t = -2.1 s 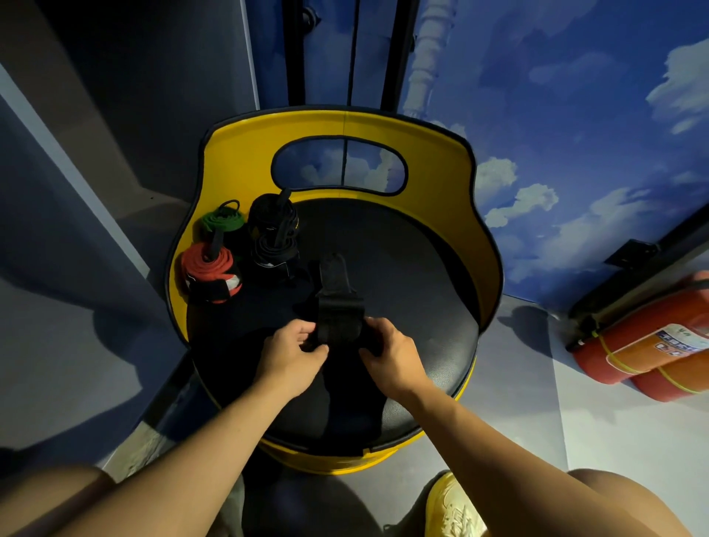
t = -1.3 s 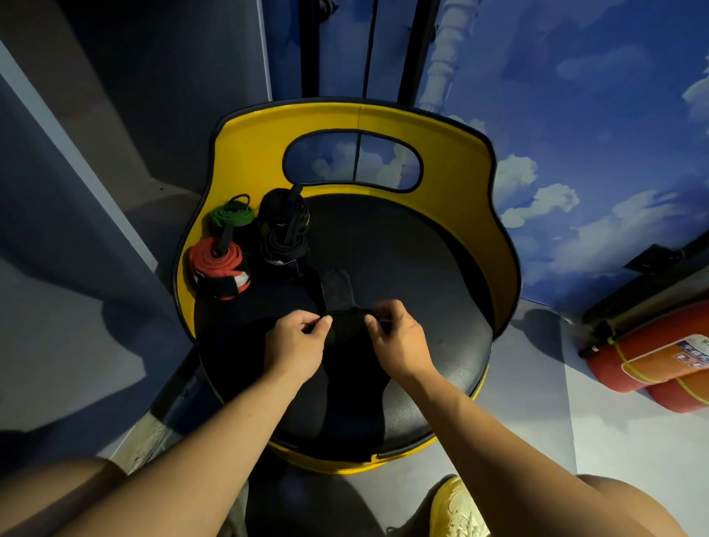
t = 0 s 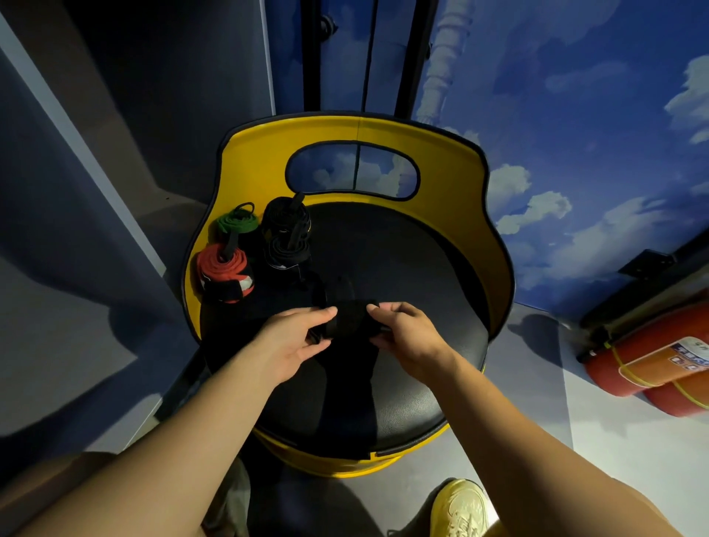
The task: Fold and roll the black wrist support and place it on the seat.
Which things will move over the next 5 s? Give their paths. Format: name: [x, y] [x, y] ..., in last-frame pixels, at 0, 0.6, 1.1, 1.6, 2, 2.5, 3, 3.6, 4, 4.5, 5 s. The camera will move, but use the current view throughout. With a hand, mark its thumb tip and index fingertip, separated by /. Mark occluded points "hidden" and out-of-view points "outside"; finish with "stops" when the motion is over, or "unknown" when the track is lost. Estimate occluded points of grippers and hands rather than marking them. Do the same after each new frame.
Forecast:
black XUEYING wrist support: [351, 318] [364, 274] [382, 307] [381, 307] [382, 315] [386, 318] [384, 301] [377, 288] [373, 285] [342, 249] [357, 252]
left hand: [337, 313]/[332, 311] [344, 293]/[335, 270] [370, 324]/[366, 295] [369, 323]/[365, 292] [370, 331]/[369, 300] [374, 336]/[374, 303] [368, 321]/[363, 294] [356, 309]/[348, 282] [361, 305]/[352, 262] [333, 263]/[320, 243] [332, 260]/[338, 244]
right hand: [367, 308]/[374, 308] [388, 262]/[392, 249] [398, 260]/[393, 271] [399, 255]/[403, 248] [401, 267]/[396, 270] [393, 263]/[397, 265] [409, 243]/[411, 248] [424, 227]/[423, 232] [413, 231]/[412, 234] [374, 256]/[380, 257] [368, 268]/[389, 265]

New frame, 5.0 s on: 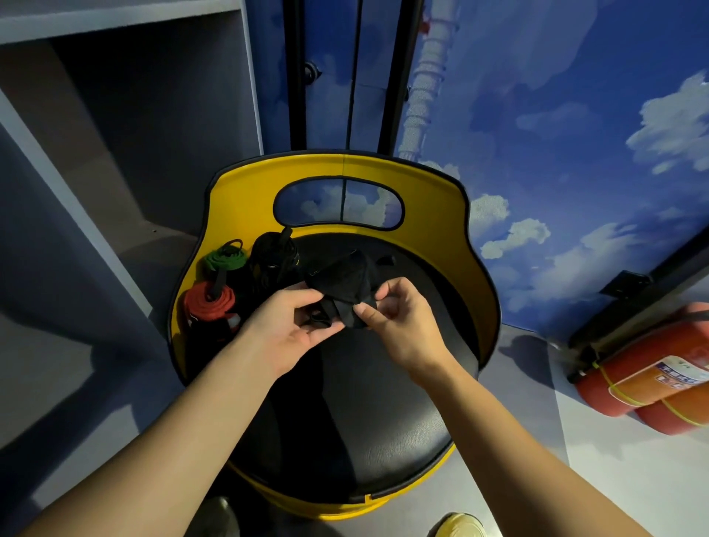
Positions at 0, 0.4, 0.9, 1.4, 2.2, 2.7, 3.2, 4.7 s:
black XUEYING wrist support: [345, 290] [343, 291] [369, 304] [371, 334] [336, 306] [331, 295] [349, 289] [337, 349]
left hand: [320, 298]/[326, 282] [323, 303]/[329, 286] [350, 317]/[355, 283] [356, 339]/[356, 312] [320, 298]/[315, 285] [315, 291]/[308, 281] [339, 286]/[333, 261] [330, 369]/[322, 344]
right hand: [355, 306]/[376, 302] [355, 310]/[349, 323] [370, 286]/[358, 291] [384, 277]/[379, 277] [356, 300]/[345, 285] [337, 303]/[341, 297] [353, 291]/[363, 270] [335, 375]/[352, 347]

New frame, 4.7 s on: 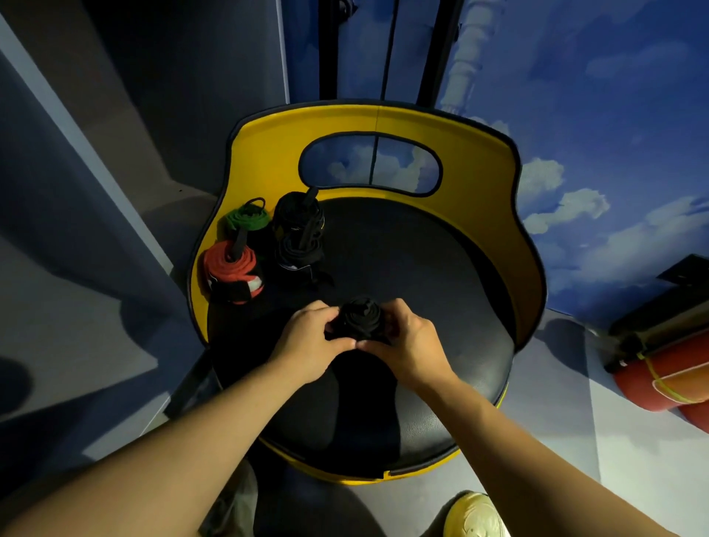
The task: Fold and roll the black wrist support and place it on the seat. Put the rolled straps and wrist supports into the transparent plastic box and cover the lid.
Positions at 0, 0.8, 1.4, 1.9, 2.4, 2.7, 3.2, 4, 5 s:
black XUEYING wrist support: [361, 320] [366, 304] [357, 248] [351, 250] stops
left hand: [353, 340]/[345, 314] [353, 321]/[344, 294] [358, 266]/[334, 238] [362, 267]/[334, 243] [354, 272]/[353, 268] [332, 255]/[341, 261] outside unknown
right hand: [358, 347]/[377, 319] [369, 327]/[385, 302] [362, 262]/[372, 243] [364, 266]/[370, 243] [382, 269]/[382, 271] [391, 272]/[388, 273] [123, 98]/[171, 20] unknown

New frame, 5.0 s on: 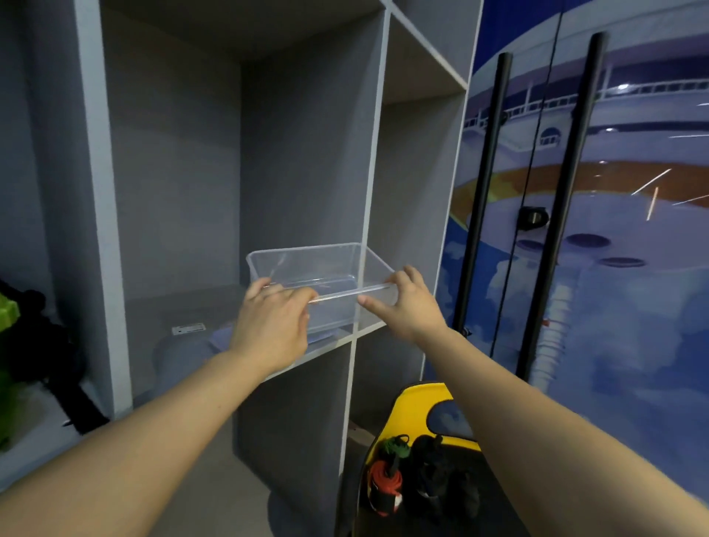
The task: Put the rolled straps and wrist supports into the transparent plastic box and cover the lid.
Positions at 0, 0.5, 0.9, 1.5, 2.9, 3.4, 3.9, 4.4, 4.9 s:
transparent plastic box: [321, 288] [442, 331] [516, 400] [505, 492] outside outside outside stops
left hand: [302, 315]/[310, 303] [416, 368]/[428, 356] [498, 429]/[449, 369] [477, 491]/[468, 467] [433, 528]/[441, 534] [420, 523]/[411, 522] [442, 519]/[428, 488] [397, 490]/[385, 466] [394, 490]/[384, 476]
right hand: [360, 296]/[384, 282] [501, 360]/[527, 356] [577, 440]/[613, 448] [560, 529]/[577, 497] outside outside [500, 535]/[508, 513] [413, 496]/[423, 474] [387, 500]/[399, 485]

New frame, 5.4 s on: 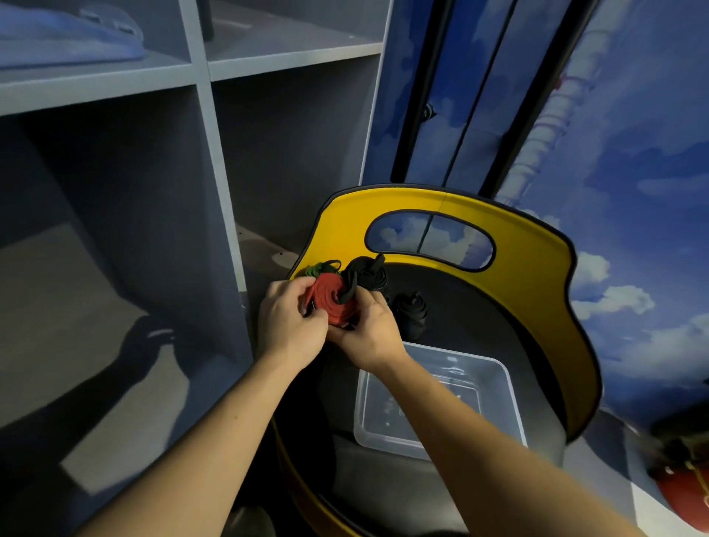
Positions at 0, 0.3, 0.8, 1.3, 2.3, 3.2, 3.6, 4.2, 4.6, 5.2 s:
rolled red strap: [333, 299] [385, 309] [420, 379] [394, 368] [394, 370] [399, 372] stops
large rolled black strap: [367, 273] [367, 273] [367, 273] [367, 273] [367, 273] [370, 275] [372, 274] [387, 256] [417, 237] [468, 309]
left hand: [314, 310]/[314, 279] [342, 327]/[361, 286] [364, 372]/[390, 358] [382, 374]/[367, 330] [388, 363]/[368, 330] [361, 276]/[356, 252] [370, 247]/[359, 254] [379, 233]/[370, 228] [400, 222]/[395, 205] [439, 304]/[446, 278]
right hand: [320, 327]/[341, 295] [377, 338]/[400, 294] [412, 409]/[423, 359] [390, 400]/[403, 349] [411, 388]/[416, 347] [389, 287]/[398, 271] [369, 278]/[379, 283] [379, 267]/[392, 260] [414, 253]/[435, 226] [475, 335]/[507, 303]

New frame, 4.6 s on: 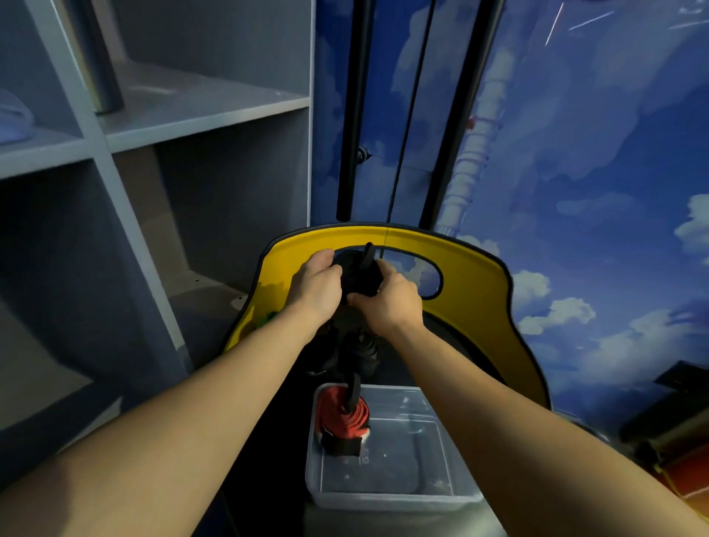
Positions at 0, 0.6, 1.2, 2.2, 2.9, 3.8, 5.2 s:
large rolled black strap: [358, 275] [414, 352] [418, 418] [404, 416] [396, 418] stops
left hand: [334, 264]/[329, 247] [372, 345]/[379, 317] [391, 395]/[398, 387] [363, 418]/[360, 384] [358, 423]/[380, 389] [357, 423]/[377, 398] [308, 365]/[294, 341]
right hand: [350, 294]/[370, 264] [407, 374]/[439, 336] [398, 430]/[437, 401] [387, 433]/[420, 407] [398, 445]/[412, 390] [400, 433]/[407, 399] [322, 370]/[338, 348]

